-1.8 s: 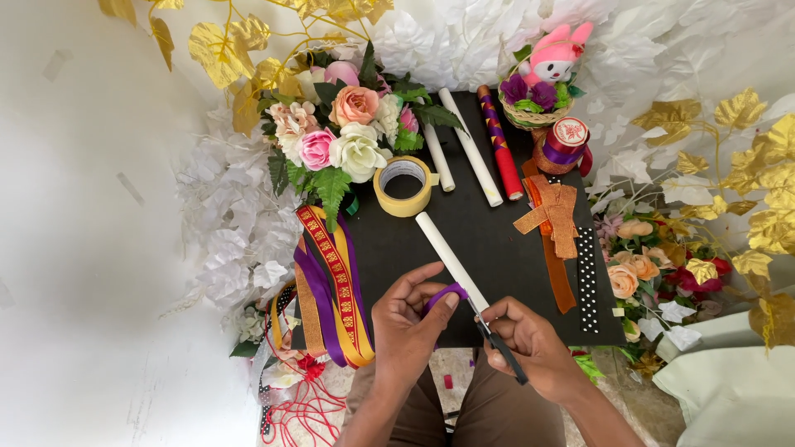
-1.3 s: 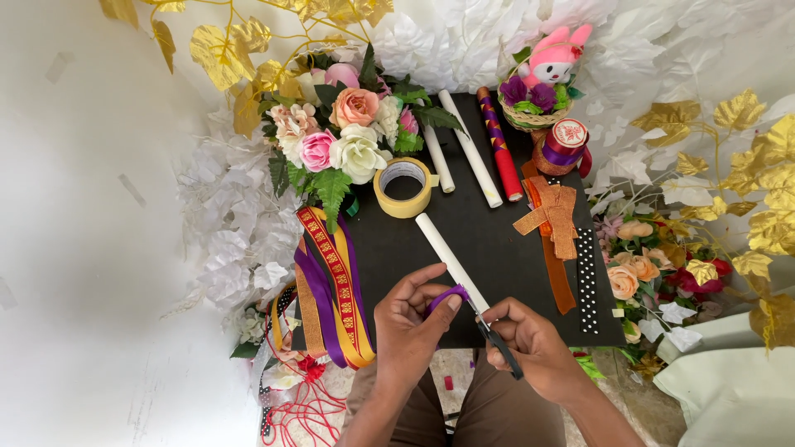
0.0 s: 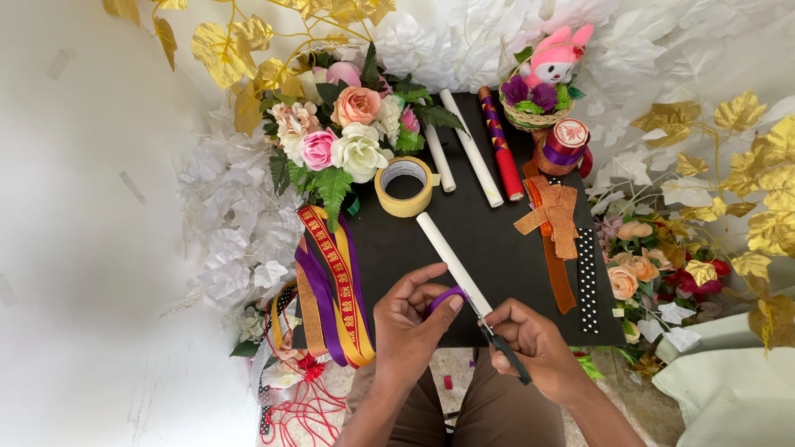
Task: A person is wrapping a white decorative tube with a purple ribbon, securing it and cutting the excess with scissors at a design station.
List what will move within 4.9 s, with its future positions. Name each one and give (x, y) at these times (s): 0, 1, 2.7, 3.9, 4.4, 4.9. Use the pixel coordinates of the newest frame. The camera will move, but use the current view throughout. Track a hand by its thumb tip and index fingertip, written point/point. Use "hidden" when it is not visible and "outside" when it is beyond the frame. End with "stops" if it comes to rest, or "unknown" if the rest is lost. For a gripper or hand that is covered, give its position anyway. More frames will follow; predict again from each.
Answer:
purple satin ribbon: (445, 296) (447, 295) (449, 325) (421, 247) (461, 221) (486, 226)
black-handled scissors: (492, 335) (492, 329) (492, 269) stops
right hand: (492, 354)/(487, 329) (488, 347)/(488, 327) (465, 315)/(457, 307) (476, 212)/(483, 211) (602, 149)/(609, 156) (597, 139)/(602, 148)

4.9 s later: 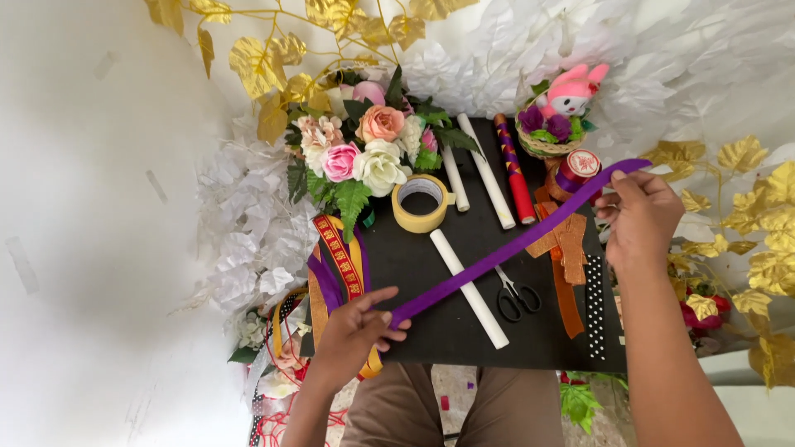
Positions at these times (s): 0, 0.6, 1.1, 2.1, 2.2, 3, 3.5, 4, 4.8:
purple satin ribbon: (512, 250) (511, 241) (535, 272) (547, 251) stops
black-handled scissors: (512, 292) (512, 292) (512, 292) (504, 281) (506, 282) (485, 264) (470, 239) (459, 224) (453, 220)
left hand: (386, 314)/(395, 291) (482, 359)/(490, 343) (511, 399)/(526, 381) (434, 220)/(436, 199) (435, 220)/(437, 199) (457, 236)/(460, 246) (439, 218)/(438, 196) stops
right hand: (613, 174)/(618, 182) (586, 158)/(592, 166) (527, 179)/(530, 173) (508, 300)/(512, 277) (508, 302)/(511, 277) (485, 289)/(501, 266) (459, 231)/(465, 246) (447, 212)/(451, 233) (444, 210)/(448, 228)

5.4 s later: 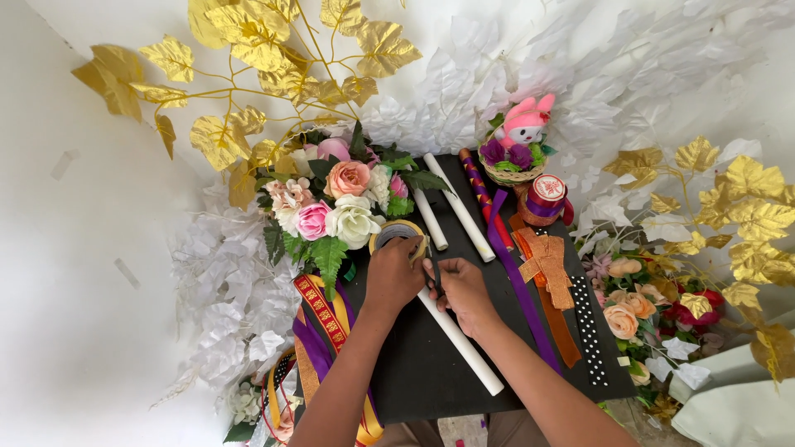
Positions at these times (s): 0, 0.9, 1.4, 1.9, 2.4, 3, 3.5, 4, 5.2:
purple satin ribbon: (527, 304) (527, 304) (527, 304) (527, 304) (527, 304) (540, 318) (575, 333) (570, 341) (534, 397)
black-handled scissors: (434, 268) (459, 288) (472, 297) (479, 304) stops
small piece of yellowish tape: hidden (421, 258) (433, 269) (472, 273) (492, 274) (560, 281) (583, 243) (564, 247) (605, 251)
left hand: (417, 258)/(420, 237) (443, 249)/(444, 241) (455, 266)/(456, 264) (453, 265)/(472, 270) (474, 266)/(495, 269) (503, 220)/(487, 209) (520, 246)/(524, 241) (512, 293)/(512, 271) (513, 421)/(504, 428)
right hand: (422, 260)/(431, 270) (459, 303)/(470, 284) (472, 315)/(482, 295) (483, 308)/(487, 295) (501, 279)/(501, 277) (561, 295)/(562, 289) (558, 262)/(578, 251) (543, 278)/(563, 255) (573, 303)/(603, 260)

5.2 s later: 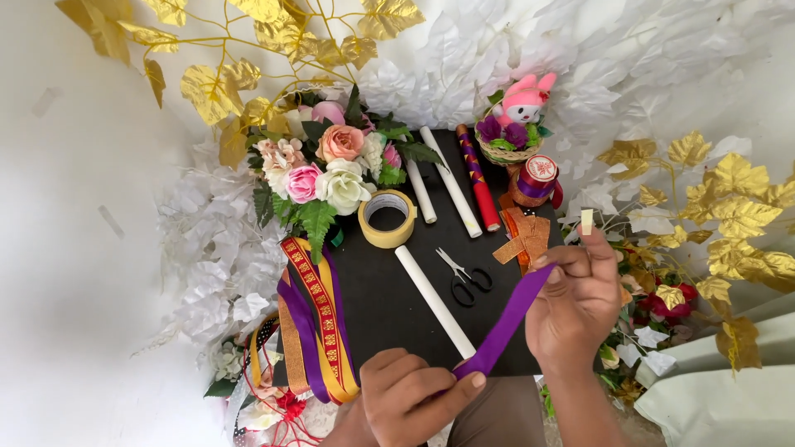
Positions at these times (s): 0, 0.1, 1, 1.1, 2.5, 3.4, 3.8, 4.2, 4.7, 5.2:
purple satin ribbon: (499, 335) (498, 334) (448, 320) (446, 321) (439, 318) (416, 320) (420, 321) (412, 318) (383, 334) (391, 331)
white tube: (436, 303) (436, 303) (436, 303) (436, 303) (436, 303) (436, 303) (436, 303) (436, 303) (435, 304) (445, 317)
small piece of yellowish tape: (586, 221) (580, 220) (471, 266) (468, 268) (453, 315) (441, 316) (443, 316) (434, 309) (399, 297) (409, 289)
left hand: (481, 371)/(472, 375) (480, 375)/(474, 379) (459, 329)/(464, 321) (457, 330)/(461, 323) (447, 322)/(459, 314) (436, 316)/(443, 320) (438, 320)/(445, 321) (428, 315)/(433, 326) (392, 303)/(400, 306) (406, 296)/(411, 294)
right hand: (551, 269)/(584, 231) (545, 269)/(577, 229) (460, 319)/(473, 273) (459, 322)/(472, 273) (458, 315)/(465, 318) (457, 308)/(452, 307) (446, 314)/(445, 320) (439, 306)/(438, 311) (412, 282)/(423, 256) (430, 294)/(427, 277)

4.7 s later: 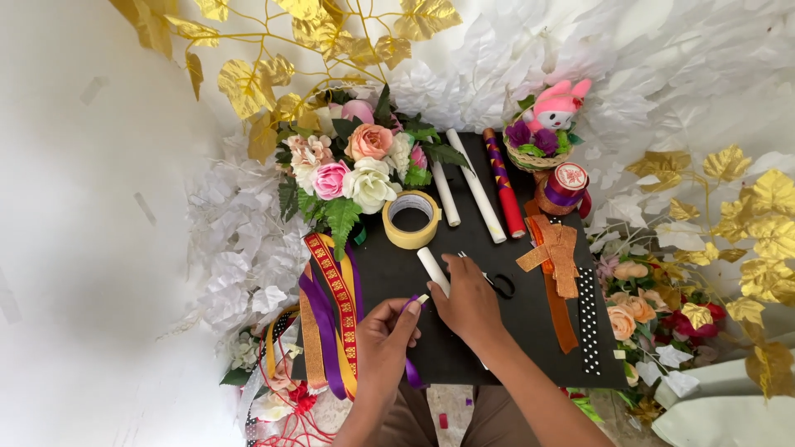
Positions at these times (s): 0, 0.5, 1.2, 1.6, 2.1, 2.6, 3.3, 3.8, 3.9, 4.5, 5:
purple satin ribbon: (409, 335) (419, 333) (437, 336) (436, 337) (455, 308) (458, 311) (461, 314) (462, 313) (462, 312) (470, 314) (481, 317)
white tube: (455, 308) (467, 322) (476, 346) (477, 348) (485, 353) (487, 354) (491, 362) (492, 370) (492, 372) (497, 365) (504, 368)
small piece of yellowish tape: (422, 299) (433, 292) (453, 290) (453, 295) (465, 300) (468, 302) (474, 305) (472, 309) (472, 309) (478, 312) (489, 313)
left hand: (415, 305)/(423, 308) (430, 299)/(435, 297) (454, 301)/(449, 303) (455, 302)/(448, 307) (465, 308)/(458, 317) (469, 311)/(462, 319) (475, 314)/(466, 321) (471, 313)/(464, 320) (470, 314)/(464, 320) (474, 319)/(468, 320) (489, 322)/(479, 326)
right hand: (433, 284)/(445, 259) (453, 298)/(450, 280) (468, 322)/(452, 291) (471, 314)/(447, 305) (472, 305)/(468, 338) (474, 299)/(466, 336) (486, 303)/(471, 339) (463, 343)/(473, 327) (464, 340)/(475, 330) (492, 315)/(482, 328) (491, 313)/(480, 343)

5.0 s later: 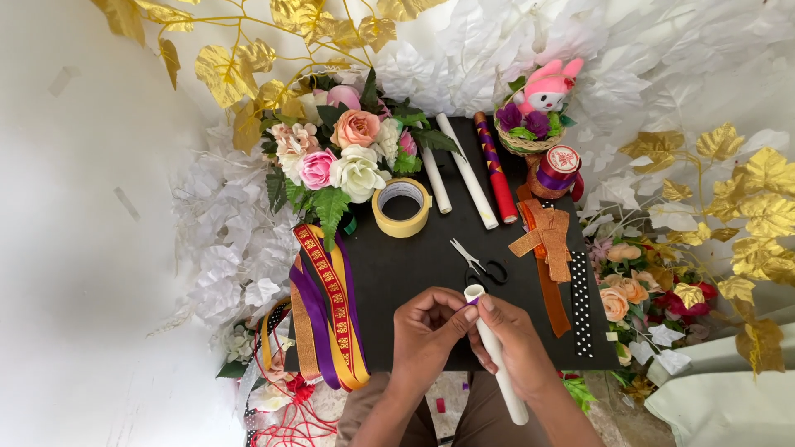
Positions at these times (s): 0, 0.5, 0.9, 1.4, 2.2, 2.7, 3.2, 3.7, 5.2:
purple satin ribbon: (471, 304) (472, 308) (460, 299) (463, 288) (464, 287) stops
white tube: (496, 354) (494, 354) (487, 362) (489, 342) (487, 334) (486, 333) (485, 332) (485, 330) (482, 324)
small piece of yellowish tape: (479, 300) (479, 307) (470, 299) (469, 281) hidden hidden (458, 266) (460, 265) (462, 256)
left hand: (479, 310)/(469, 314) (477, 312)/(468, 317) (465, 303)/(457, 309) (461, 296)/(454, 302) (461, 295)/(456, 300) (464, 295)/(458, 300) stops
right hand: (481, 300)/(472, 330) (492, 295)/(465, 327) (469, 332)/(459, 309) (470, 332)/(472, 323) (475, 322)/(469, 317) (474, 326)/(472, 320) (470, 329)/(474, 320) (476, 323)/(472, 314) (469, 324)/(474, 307)

